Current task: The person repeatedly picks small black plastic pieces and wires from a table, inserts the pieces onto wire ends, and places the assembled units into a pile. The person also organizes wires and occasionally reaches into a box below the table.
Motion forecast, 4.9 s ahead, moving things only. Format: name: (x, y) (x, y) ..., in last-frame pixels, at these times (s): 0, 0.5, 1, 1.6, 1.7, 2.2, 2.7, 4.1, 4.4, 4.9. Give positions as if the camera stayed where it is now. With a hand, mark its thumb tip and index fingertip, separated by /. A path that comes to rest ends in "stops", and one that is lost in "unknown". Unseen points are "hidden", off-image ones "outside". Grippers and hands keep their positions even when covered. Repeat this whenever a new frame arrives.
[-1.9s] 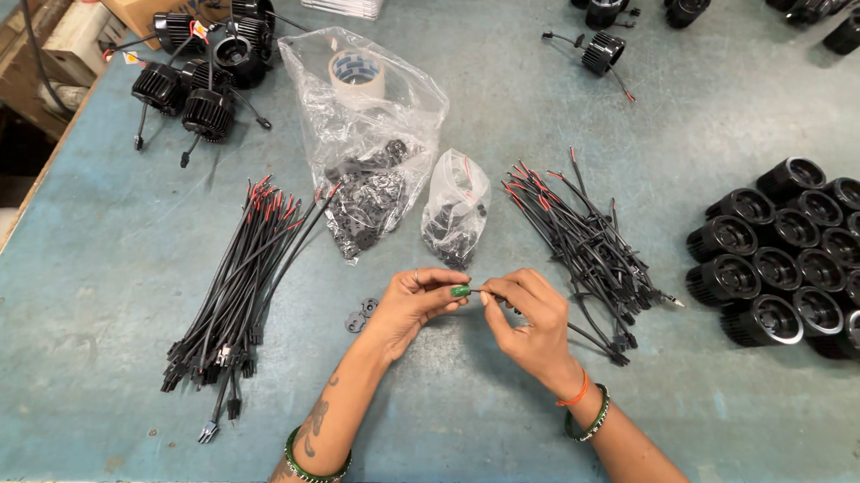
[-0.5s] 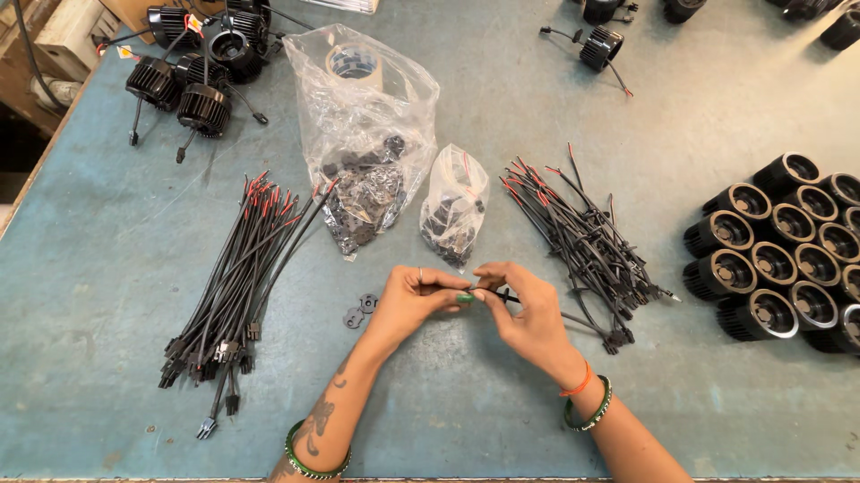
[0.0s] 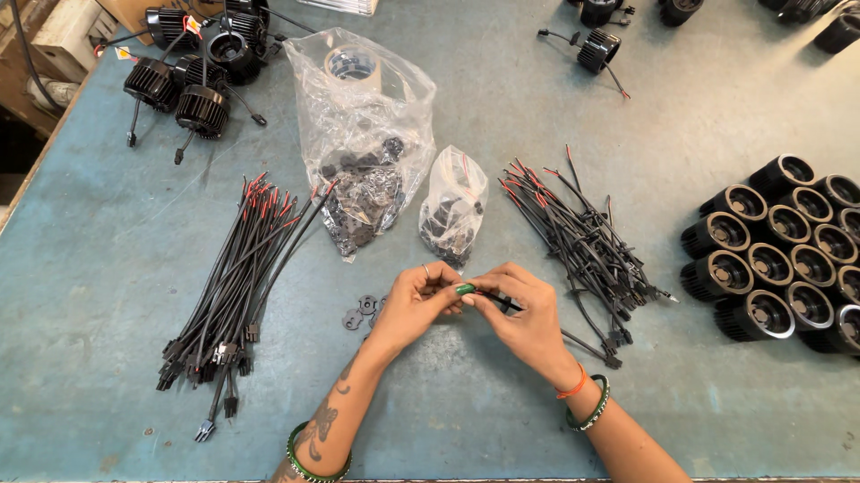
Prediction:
black wire with red tip and plastic fitting: (529, 315) (512, 313) (509, 316) (494, 309) (492, 309) (436, 274) (447, 276) (506, 301) (517, 306) (516, 300)
black wire with red tip and black connector: hidden hidden hidden hidden hidden hidden (557, 282) (493, 291) stops
black wire with red tip and black connector: hidden hidden hidden hidden hidden hidden hidden (551, 257) (544, 266) (530, 275)
left hand: (460, 288)/(463, 290) (442, 269)/(442, 272) (375, 238)/(383, 241) (456, 276)/(451, 296) (449, 271)/(444, 291) (391, 247)/(405, 264) (404, 244)/(427, 258) (490, 265)/(491, 237) (526, 313)/(556, 286) (530, 312)/(545, 289)
right hand: (471, 298)/(471, 283) (474, 295)/(478, 281) (483, 294)/(488, 285) (466, 298)/(476, 289) (464, 297)/(476, 288) (521, 277)/(535, 268) (584, 257)/(613, 232) (562, 290)/(559, 285) (570, 282)/(571, 271) (575, 279)/(563, 267)

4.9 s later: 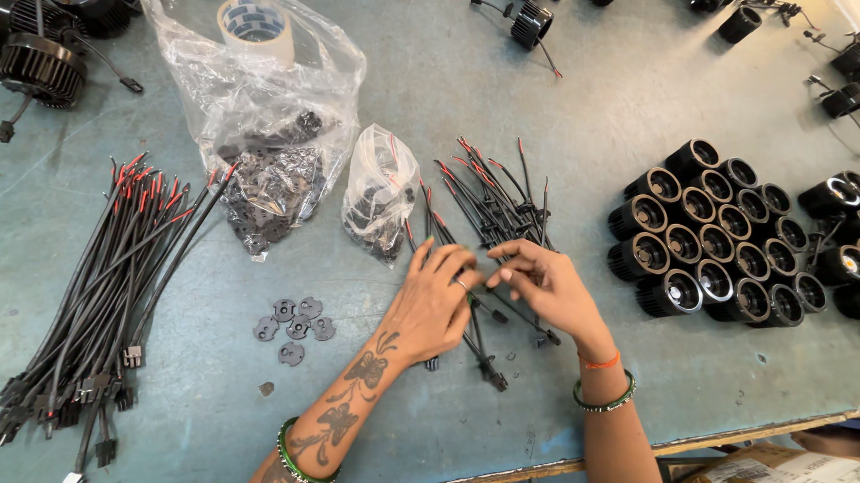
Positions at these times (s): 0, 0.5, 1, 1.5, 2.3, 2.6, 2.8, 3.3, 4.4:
black wire with red tip and plastic fitting: (449, 293) (426, 305) (425, 302) (423, 301) hidden hidden hidden hidden hidden
black wire with red tip and black connector: (462, 266) (432, 302) (429, 299) (427, 299) hidden hidden hidden hidden hidden
left hand: (463, 304)/(478, 280) (464, 291)/(453, 289) (468, 284)/(456, 285) (472, 286)/(459, 289) (446, 259)/(446, 241) (443, 259)/(446, 244) (442, 259)/(445, 244) (434, 246)/(448, 250) (426, 244)/(424, 230)
right hand: (508, 268)/(496, 256) (515, 264)/(530, 256) (529, 251)/(541, 246) (525, 256)/(534, 241) (448, 304)/(471, 271) (491, 267)/(498, 256) (498, 271)/(507, 255) (491, 283)/(495, 252) (490, 285)/(497, 246)

